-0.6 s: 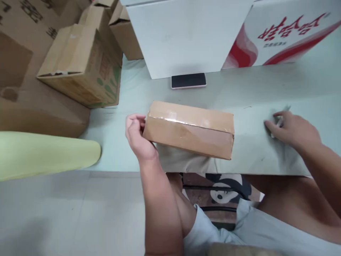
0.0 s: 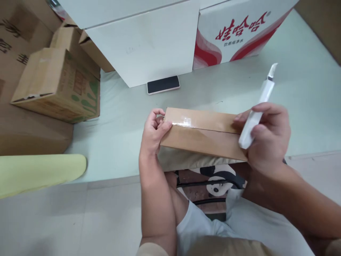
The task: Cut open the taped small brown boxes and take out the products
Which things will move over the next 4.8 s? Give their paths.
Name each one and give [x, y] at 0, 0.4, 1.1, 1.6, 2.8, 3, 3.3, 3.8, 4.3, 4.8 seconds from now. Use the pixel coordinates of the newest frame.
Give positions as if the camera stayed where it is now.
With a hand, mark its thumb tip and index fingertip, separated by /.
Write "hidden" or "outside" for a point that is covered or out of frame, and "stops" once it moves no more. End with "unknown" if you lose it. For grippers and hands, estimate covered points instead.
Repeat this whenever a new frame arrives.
narrow brown cardboard box: [204, 134] [208, 119] [228, 124] stops
white utility knife: [258, 108] [262, 77] hidden hidden hidden hidden [329, 122] hidden [326, 121] hidden
left hand: [171, 119]/[163, 115] [175, 118]/[166, 107] [202, 131]/[189, 120] [199, 131]/[190, 120] [197, 136]/[189, 120] stops
right hand: [249, 124]/[260, 109] [238, 100]/[247, 91] outside/[300, 127] [242, 132]/[242, 131] [237, 122]/[242, 128] [238, 124]/[236, 131] [236, 125]/[229, 134] [246, 125]/[239, 131] [235, 128]/[231, 134] [247, 123]/[243, 134]

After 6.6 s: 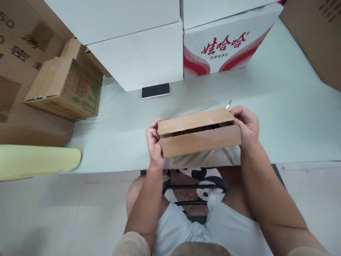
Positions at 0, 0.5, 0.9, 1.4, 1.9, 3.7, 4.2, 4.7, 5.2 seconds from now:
narrow brown cardboard box: [199, 133] [195, 133] [191, 134] [191, 142] [194, 145] [173, 167] [159, 165] [159, 168] [165, 171]
yellow printed product box: hidden [182, 145] [182, 145] [182, 145] [182, 145] [162, 149] [176, 158] [188, 165] hidden
left hand: [161, 139]/[157, 137] [141, 137]/[169, 139] [124, 143]/[154, 146] [140, 146]/[145, 147] [147, 145]/[145, 146] [132, 150]/[143, 153] [118, 146]/[143, 149] [109, 140]/[129, 156] [111, 136]/[136, 146]
right hand: [228, 116]/[229, 121] [218, 143]/[209, 119] [215, 136]/[205, 139] [240, 144]/[226, 147] [236, 132]/[236, 147] [162, 158]/[163, 163] [155, 158]/[157, 156] [164, 160]/[168, 160] unknown

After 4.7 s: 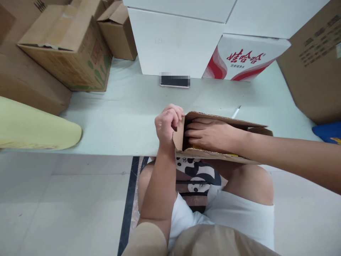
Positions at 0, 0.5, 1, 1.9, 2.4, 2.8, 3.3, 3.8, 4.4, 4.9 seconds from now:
narrow brown cardboard box: [221, 139] [226, 140] [223, 142] [213, 137] [212, 138] [213, 131] [210, 146] [200, 133] [165, 111] [169, 107]
yellow printed product box: [213, 151] hidden hidden [229, 136] [228, 138] [222, 127] [278, 104] [287, 67] [273, 103] [249, 140]
left hand: [171, 106]/[173, 130] [171, 104]/[183, 121] [181, 111]/[177, 136] [163, 105]/[165, 132] [173, 106]/[170, 134] [168, 109]/[167, 136] [142, 102]/[149, 126] [143, 108]/[146, 127] [131, 121]/[144, 137] unknown

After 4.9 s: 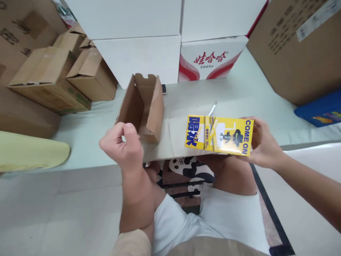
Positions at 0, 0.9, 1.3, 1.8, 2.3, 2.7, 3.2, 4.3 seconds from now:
narrow brown cardboard box: [140, 116] [142, 109] [142, 109] [142, 109] [142, 109] [142, 109] [142, 109] hidden
yellow printed product box: [219, 134] [216, 201] [213, 121] [217, 93] [251, 93] [249, 89] [244, 70] [246, 76]
right hand: [230, 157]/[241, 122] [237, 197]/[220, 164] [210, 140]/[209, 111] [217, 95]/[213, 93] [256, 96]/[254, 93] [238, 100]/[249, 87] [235, 82]/[241, 67] unknown

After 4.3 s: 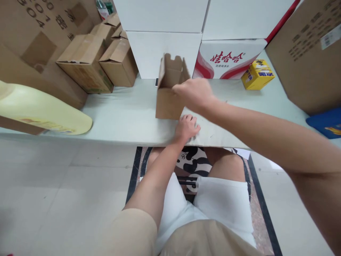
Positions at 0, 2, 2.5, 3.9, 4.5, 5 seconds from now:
wide taped brown box with green print: [85, 63] [85, 63] [85, 63] [92, 66] [98, 71] [106, 85]
left hand: [198, 125]/[195, 121] [196, 126]/[195, 122] [196, 129]/[196, 120] [103, 70]/[82, 59] [109, 73]/[82, 59] [119, 87]/[88, 74]

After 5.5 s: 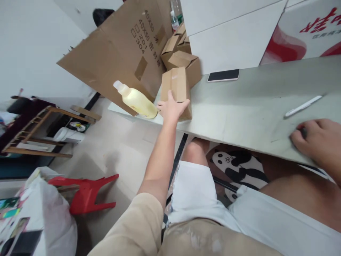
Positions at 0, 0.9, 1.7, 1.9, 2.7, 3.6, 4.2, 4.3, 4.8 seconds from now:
white utility knife: [304, 107] [304, 107] [303, 99] [320, 89] [294, 85] [288, 66] [268, 84] [267, 84] [260, 82]
wide taped brown box with green print: [176, 93] [266, 80] [272, 72] [274, 74] [252, 95] [253, 106] [249, 101] stops
left hand: [188, 102]/[169, 92] [247, 96]/[242, 96] [248, 97]/[254, 95] [253, 100]/[255, 101] [218, 80]/[211, 74] [223, 86]/[220, 84] [227, 89]/[225, 81] stops
right hand: [295, 128]/[296, 133] [295, 115]/[296, 111] [291, 111]/[296, 109] [313, 97]/[316, 92] [289, 105]/[288, 89] [291, 67]/[278, 68] [260, 87]/[255, 80] [257, 88]/[254, 81] [254, 87]/[250, 79]

